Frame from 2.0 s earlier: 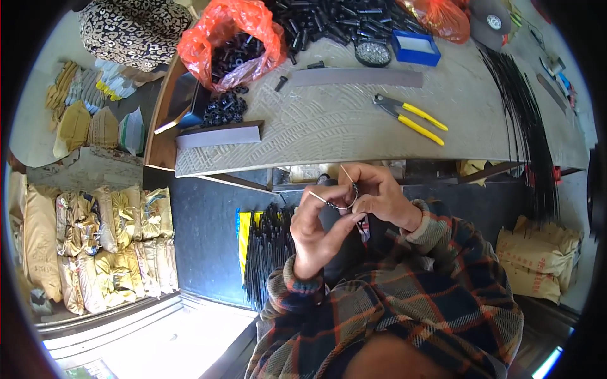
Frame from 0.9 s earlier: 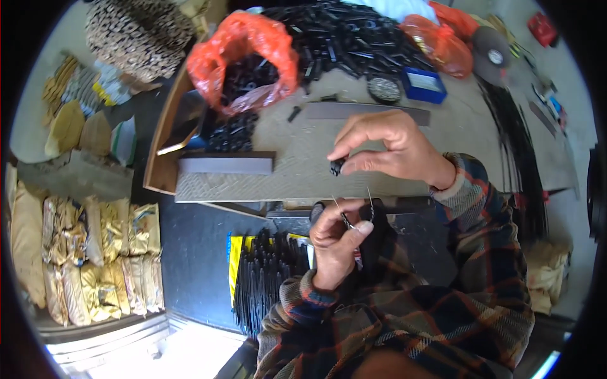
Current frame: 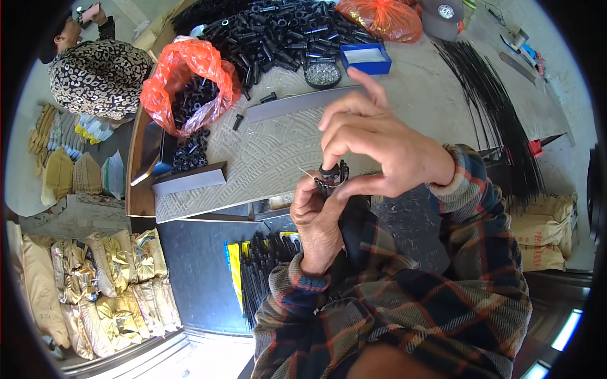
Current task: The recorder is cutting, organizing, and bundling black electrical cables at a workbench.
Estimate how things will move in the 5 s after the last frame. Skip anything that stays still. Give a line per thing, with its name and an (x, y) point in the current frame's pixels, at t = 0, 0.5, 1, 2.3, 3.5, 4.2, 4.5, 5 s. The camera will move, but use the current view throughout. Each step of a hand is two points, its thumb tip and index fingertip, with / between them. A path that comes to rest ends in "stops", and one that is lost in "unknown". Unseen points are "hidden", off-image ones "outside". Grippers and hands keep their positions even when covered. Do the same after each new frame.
wired bundle of black ribs: (332, 186) (327, 189) (331, 203) (298, 275) (290, 277) (291, 273) (291, 266) (293, 264)
black plastic ring: (329, 171) (323, 177) (318, 194) (293, 269) (276, 280) (281, 275) (283, 265) (284, 259)
yellow-handled cutting pliers: (364, 132) (364, 132) (364, 132) (364, 132) (364, 132) (364, 132) (357, 130) (332, 222)
left hand: (346, 191)/(328, 177) (332, 198)/(313, 176) (320, 209)/(303, 190) (289, 278)/(287, 260) (289, 284)/(276, 260) (297, 289)/(295, 261) (268, 279)/(300, 248) (276, 271)/(302, 253)
right hand: (338, 188)/(339, 167) (336, 177)/(332, 173) (333, 188)/(326, 159) (311, 278)/(303, 258) (302, 266)/(297, 259) (329, 220)/(320, 207) (359, 140)/(368, 128) (345, 223)/(334, 214)

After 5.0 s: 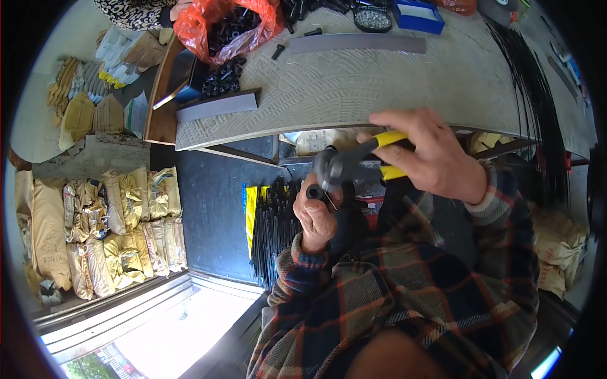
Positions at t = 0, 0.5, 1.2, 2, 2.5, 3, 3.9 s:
wired bundle of black ribs: (322, 199) (325, 199) (353, 223) (371, 223) (383, 217) (367, 190) (338, 180)
black plastic ring: (314, 192) (316, 193) (343, 220) (359, 221) (368, 216) (356, 191) (328, 177)
yellow-handled cutting pliers: (376, 158) (383, 157) (412, 209) (418, 216) (427, 219) (407, 172) (377, 170)
left hand: (304, 202)/(334, 191) (306, 199)/(329, 192) (363, 243)/(356, 188) (372, 247)/(381, 202) (385, 234)/(395, 202) (382, 204)/(374, 172) (332, 186)/(332, 155)
right hand: (389, 162)/(380, 148) (383, 137)/(353, 134) (432, 231)/(423, 212) (441, 241)/(412, 217) (445, 211)/(420, 219) (427, 175)/(415, 162) (385, 178)/(390, 171)

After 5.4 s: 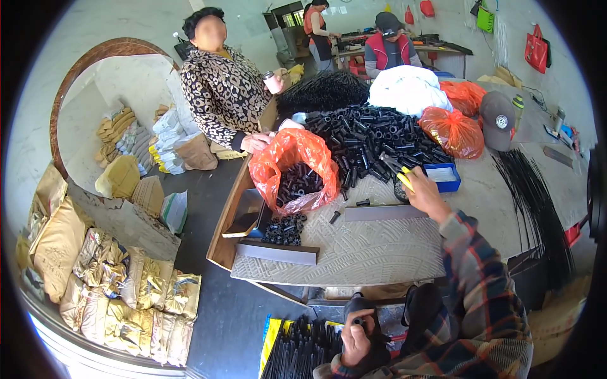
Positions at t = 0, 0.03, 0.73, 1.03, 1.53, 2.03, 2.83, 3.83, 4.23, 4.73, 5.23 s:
wired bundle of black ribs: (363, 327) (364, 325) (386, 331) (392, 337) (387, 336) (381, 340) (379, 338) (381, 336) (362, 341) (357, 338) (360, 336)
black plastic ring: (358, 322) (357, 321) (379, 325) (385, 332) (379, 334) (374, 338) (372, 335) (373, 334) (354, 338) stops
yellow-handled cutting pliers: (402, 175) (405, 177) (401, 305) (408, 310) (420, 303) (403, 322) (399, 316) (402, 312) (384, 327) (397, 320) (399, 314)
left hand: (356, 326)/(369, 311) (354, 325)/(367, 308) (380, 329)/(390, 311) (388, 334)/(397, 317) (370, 342)/(387, 321) (367, 344)/(380, 329) (368, 338)/(379, 324) (373, 341)/(378, 321) (343, 341)/(363, 327) (342, 343)/(357, 325) (345, 343)/(362, 320)
right hand: (407, 189)/(407, 182) (405, 197)/(406, 191) (399, 311)/(399, 304) (406, 319)/(407, 312) (396, 330)/(397, 326) (385, 339)/(386, 334) (382, 334)/(384, 330) (380, 335)/(383, 329) (372, 336)/(371, 331) (413, 317)/(406, 311) (415, 306)/(406, 293)

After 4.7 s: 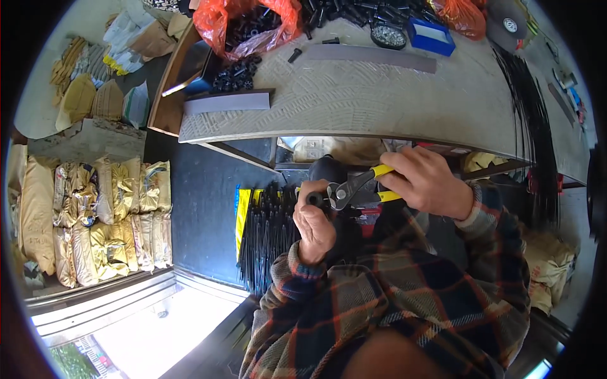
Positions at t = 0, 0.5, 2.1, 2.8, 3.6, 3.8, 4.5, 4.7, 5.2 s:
wired bundle of black ribs: (325, 204) (328, 200) (247, 229) hidden hidden hidden hidden hidden hidden
yellow-handled cutting pliers: (377, 185) (381, 174) (422, 98) (427, 95) stops
loose bundle of black ribs: hidden hidden hidden (534, 145) (514, 136) (519, 144) (520, 141) (519, 157) (543, 144)
left hand: (303, 209)/(326, 185) (306, 208)/(331, 179) (152, 304)/(136, 315) (319, 183)/(305, 164) (354, 202)/(352, 197) stops
right hand: (398, 185)/(390, 174) (404, 167)/(393, 145) (424, 116)/(429, 96) (517, 123)/(532, 118) (510, 137)/(516, 123) (516, 146)/(521, 136) (517, 139)/(529, 134) (512, 162)/(529, 157) (541, 144)/(545, 142)

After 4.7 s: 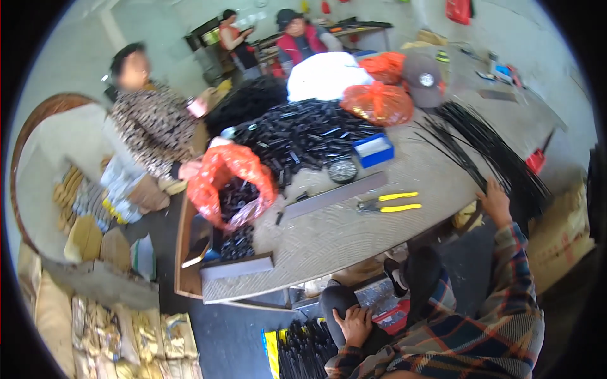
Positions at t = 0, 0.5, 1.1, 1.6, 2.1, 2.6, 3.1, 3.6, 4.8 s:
loose bundle of black ribs: (484, 185) (495, 155) (475, 69) (467, 84) (430, 51) (369, 110) (374, 215) (374, 200) (379, 204)
left hand: (370, 312)/(367, 310) (369, 310)/(367, 308) (367, 309)/(365, 306) (368, 309)/(366, 308) (365, 310)/(362, 311) (427, 156)/(400, 137) (352, 166)/(354, 154) (365, 172)/(371, 165) (367, 181)/(369, 163)
right hand: (480, 195)/(491, 178) (494, 157)/(496, 151) (485, 62)/(485, 61) (476, 31)/(481, 31) (444, 64)/(447, 63) (378, 126)/(379, 113) (372, 238)/(358, 219) (379, 205)/(370, 207) (379, 211)/(376, 212)

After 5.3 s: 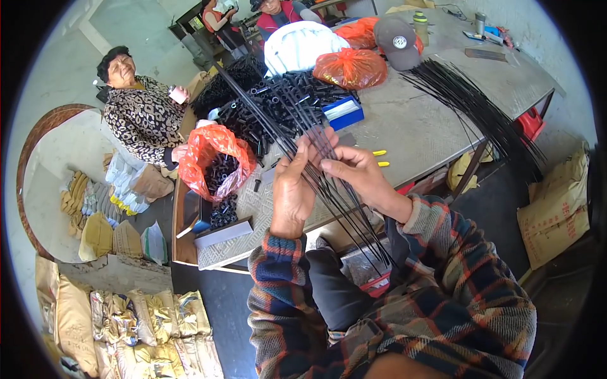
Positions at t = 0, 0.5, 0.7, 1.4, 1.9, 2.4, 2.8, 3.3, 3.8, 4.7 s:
loose bundle of black ribs: (314, 166) (320, 178) (292, 198) (279, 182) (294, 190) (310, 225) (313, 220) (314, 215) (317, 217) hidden
left hand: (303, 142)/(318, 130) (279, 178)/(257, 161) (281, 182)/(280, 167) (272, 177)/(278, 163) (303, 169)/(305, 156) (322, 246)/(309, 201) (327, 230)/(317, 197) (329, 227)/(319, 195) (316, 217)/(316, 190) unknown
right hand: (327, 163)/(325, 167) (323, 186)/(316, 188) (320, 228)/(308, 231) (312, 213)/(298, 218) (321, 215)/(310, 219) (328, 252)/(324, 254) (340, 212)/(333, 216) (344, 109)/(344, 109) (312, 147)/(310, 147) (311, 146)/(309, 148)

